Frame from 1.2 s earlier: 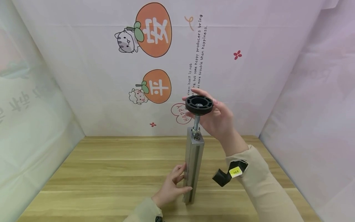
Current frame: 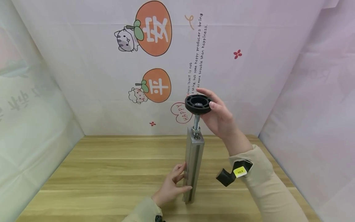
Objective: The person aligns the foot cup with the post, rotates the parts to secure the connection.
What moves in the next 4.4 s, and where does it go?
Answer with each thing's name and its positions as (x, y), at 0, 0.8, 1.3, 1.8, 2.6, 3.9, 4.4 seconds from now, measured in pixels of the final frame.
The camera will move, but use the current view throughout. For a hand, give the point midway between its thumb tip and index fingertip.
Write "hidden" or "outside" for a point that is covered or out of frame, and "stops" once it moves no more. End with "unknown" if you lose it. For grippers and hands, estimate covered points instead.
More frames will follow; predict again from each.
right hand: (206, 97) (203, 99) (203, 100) (208, 94) (208, 94) (201, 104) (197, 106)

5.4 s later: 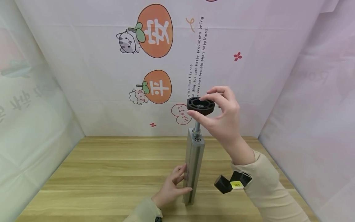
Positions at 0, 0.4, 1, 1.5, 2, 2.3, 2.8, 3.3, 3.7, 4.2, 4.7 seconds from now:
right hand: (198, 106) (209, 100) (206, 98) (206, 99) (203, 99) (202, 102) (204, 103) (208, 100) (208, 96) (207, 100) (206, 103)

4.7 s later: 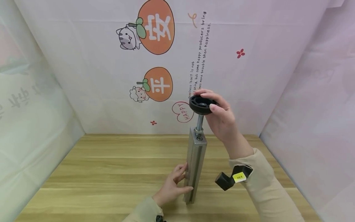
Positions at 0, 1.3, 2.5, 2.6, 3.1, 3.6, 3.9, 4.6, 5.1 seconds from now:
right hand: (209, 101) (198, 106) (209, 100) (209, 100) (210, 98) (212, 98) (213, 97) (208, 102) (206, 103)

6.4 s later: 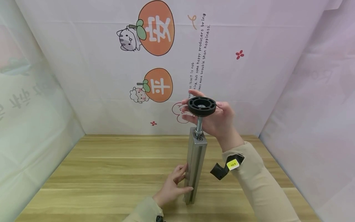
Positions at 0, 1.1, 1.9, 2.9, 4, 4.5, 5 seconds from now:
right hand: (205, 99) (208, 100) (203, 104) (206, 101) (213, 97) (210, 102) (207, 106)

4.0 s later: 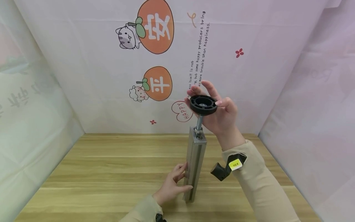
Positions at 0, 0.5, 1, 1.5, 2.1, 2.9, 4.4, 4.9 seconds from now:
right hand: (212, 95) (210, 100) (207, 104) (202, 107) (196, 104) (200, 101) (200, 106) (203, 104)

